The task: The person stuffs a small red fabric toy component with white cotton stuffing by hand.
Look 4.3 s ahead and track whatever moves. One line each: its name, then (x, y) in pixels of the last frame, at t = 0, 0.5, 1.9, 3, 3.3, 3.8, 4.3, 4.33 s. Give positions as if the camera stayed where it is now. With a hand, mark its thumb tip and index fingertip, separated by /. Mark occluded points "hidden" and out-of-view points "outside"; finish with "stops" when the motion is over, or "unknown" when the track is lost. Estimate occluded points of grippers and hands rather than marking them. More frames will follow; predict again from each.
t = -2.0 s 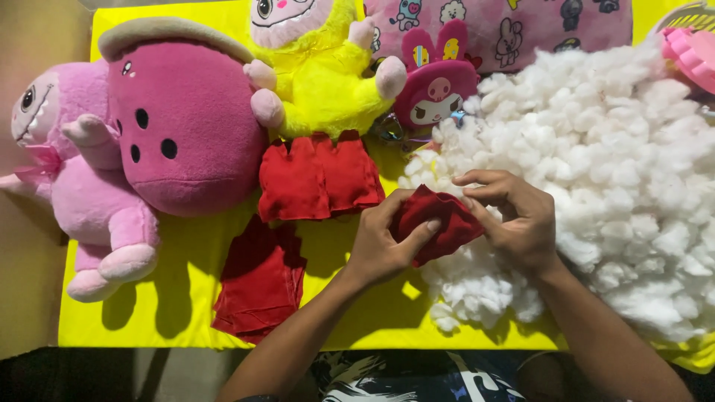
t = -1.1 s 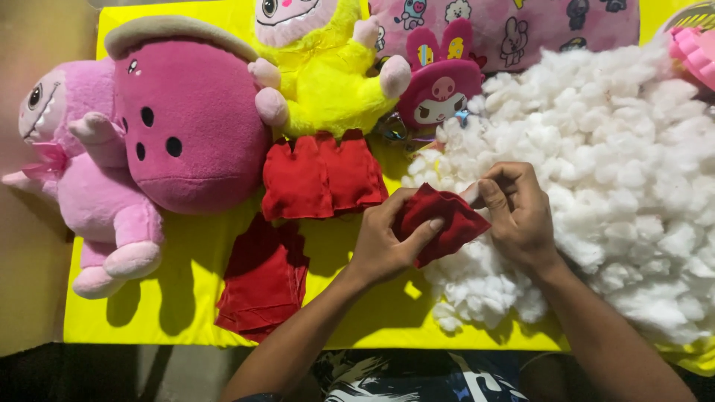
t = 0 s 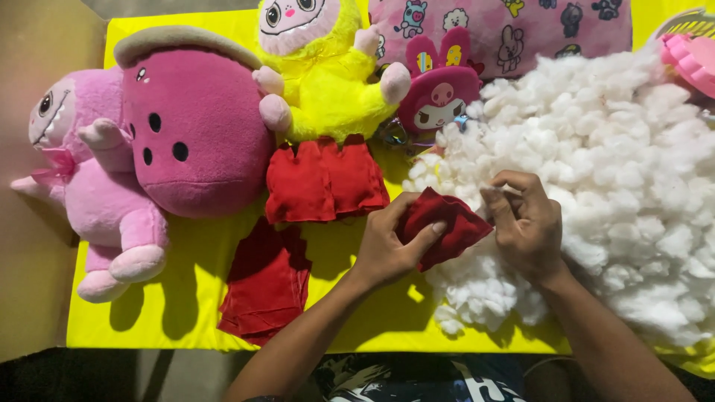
left hand: (442, 228)/(438, 205) (442, 228)/(438, 205) (437, 230)/(442, 206) (451, 232)/(450, 205) (444, 230)/(444, 206) (445, 237)/(451, 214) (442, 230)/(441, 205) (441, 228)/(438, 202)
right hand: (486, 187)/(489, 182) (470, 198)/(477, 204) (464, 219)/(452, 217) (464, 231)/(447, 226) (465, 219)/(456, 207) (472, 228)/(446, 226) (485, 225)/(463, 189) (483, 226)/(462, 190)

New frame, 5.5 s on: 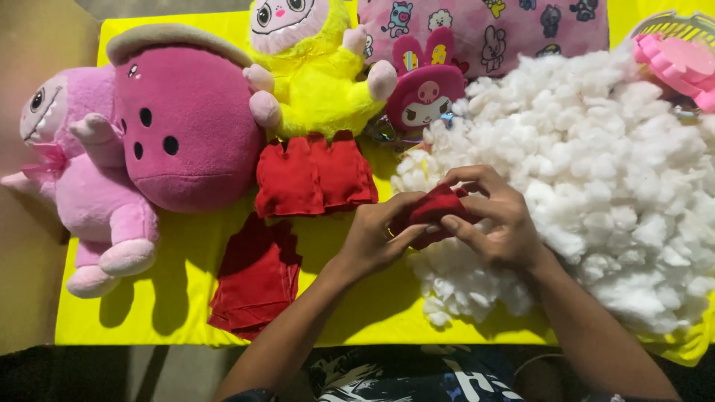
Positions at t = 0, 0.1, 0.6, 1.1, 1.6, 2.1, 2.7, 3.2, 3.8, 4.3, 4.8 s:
small red fabric pouch: (436, 214) (434, 216) (434, 207) (433, 213) (435, 215) (428, 205) (434, 200) (436, 198) (433, 201) (431, 197) (433, 208)
left hand: (431, 227)/(436, 196) (432, 228)/(438, 198) (424, 221)/(429, 195) (421, 228)/(427, 202) (425, 225)/(429, 200) (430, 226)/(421, 181) (434, 226)/(440, 196) (433, 229)/(437, 194) (427, 224)/(436, 197) (430, 222)/(433, 197) (433, 232)/(424, 180)
right hand: (445, 218)/(443, 212) (440, 223)/(435, 220) (445, 211)/(448, 211) (437, 235)/(445, 225) (443, 231)/(447, 222) (440, 227)/(441, 217) (444, 225)/(445, 228) (438, 229)/(441, 218) (438, 242)/(437, 224) (437, 218)/(440, 209) (445, 208)/(443, 202)

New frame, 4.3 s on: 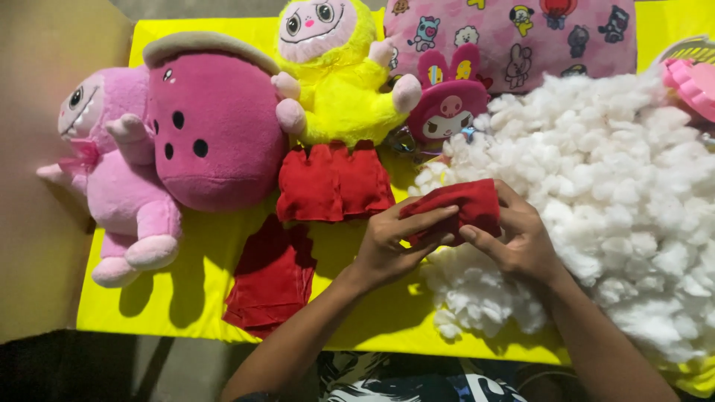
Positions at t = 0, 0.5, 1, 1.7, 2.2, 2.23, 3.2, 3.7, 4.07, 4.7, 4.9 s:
small red fabric pouch: (454, 210) (455, 221) (434, 213) (443, 231) (439, 237) (438, 238) (442, 243) (439, 241) (446, 236) (453, 238) (450, 241)
left hand: (452, 234)/(458, 210) (455, 245)/(449, 193) (433, 231)/(433, 181) (445, 251)/(449, 204) (438, 241)/(442, 218) (439, 241)/(443, 219) (453, 249)/(455, 227) (458, 253)/(458, 228) (448, 251)/(456, 221) (456, 251)/(460, 215) (456, 251)/(457, 216)
right hand: (458, 231)/(461, 222) (466, 221)/(465, 215) (507, 198)/(479, 180) (467, 209)/(464, 204) (461, 232)/(460, 214) (462, 231)/(462, 213) (456, 252)/(448, 238) (451, 246)/(456, 256) (460, 237)/(455, 242) (451, 238)/(442, 203) (454, 238)/(455, 231)

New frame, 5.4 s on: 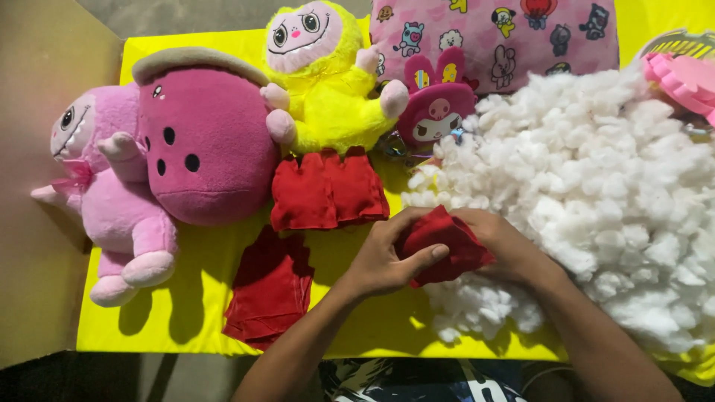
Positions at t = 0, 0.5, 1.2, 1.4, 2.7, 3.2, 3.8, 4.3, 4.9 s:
small red fabric pouch: (444, 243) (438, 240) (440, 243) (440, 241) (432, 233) (435, 233) (439, 234) (449, 228) (449, 229)
left hand: (445, 253)/(447, 219) (438, 249)/(440, 217) (436, 254)/(442, 227) (436, 250)/(447, 226) (435, 238)/(439, 213) (435, 234)/(437, 212) (440, 236)/(441, 216) (436, 232)/(440, 215) (433, 232)/(438, 211)
right hand: (449, 256)/(440, 237) (461, 207)/(450, 196) (466, 203)/(466, 193) (460, 213)/(459, 202) (454, 219)/(455, 213) (442, 242)/(449, 214) (448, 234)/(443, 223) (458, 225)/(450, 217) (439, 237)/(451, 219)

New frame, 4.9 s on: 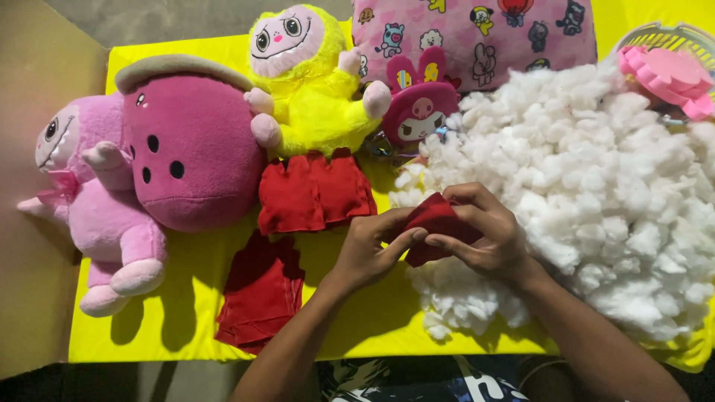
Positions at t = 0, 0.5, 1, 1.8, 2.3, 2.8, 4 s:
small red fabric pouch: (438, 228) (434, 224) (428, 225) (411, 217) (412, 217) (421, 227) (414, 239)
left hand: (422, 231)/(427, 211) (420, 228)/(425, 210) (426, 236)/(427, 211) (420, 241)/(409, 209) (423, 235)/(410, 222) (426, 247)/(426, 213) (417, 244)/(419, 223)
right hand: (428, 236)/(440, 218) (430, 234)/(445, 216) (433, 230)/(435, 218) (455, 190)/(451, 169) (447, 202)/(443, 185) (460, 197)/(476, 175) (427, 248)/(408, 229)

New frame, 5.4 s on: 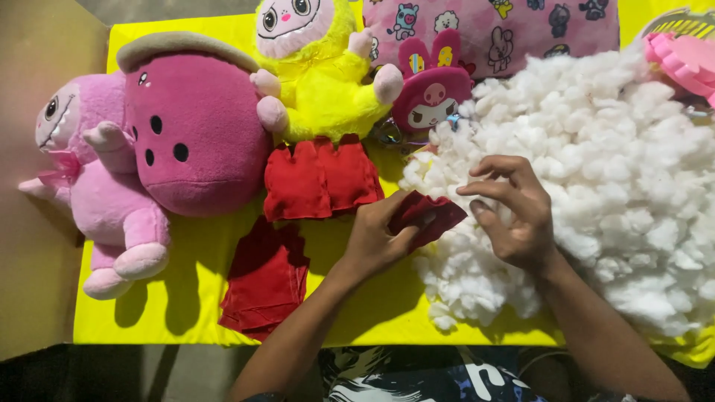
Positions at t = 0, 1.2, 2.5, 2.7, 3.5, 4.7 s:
left hand: (421, 224)/(427, 204) (434, 233)/(438, 211) (429, 229)/(440, 204) (428, 230)/(437, 208) (434, 222)/(420, 194) (433, 234)/(423, 199)
right hand: (472, 199)/(459, 187) (444, 231)/(447, 226) (441, 229)/(448, 231) (446, 222)/(452, 216) (453, 195)/(446, 166) (458, 198)/(460, 188)

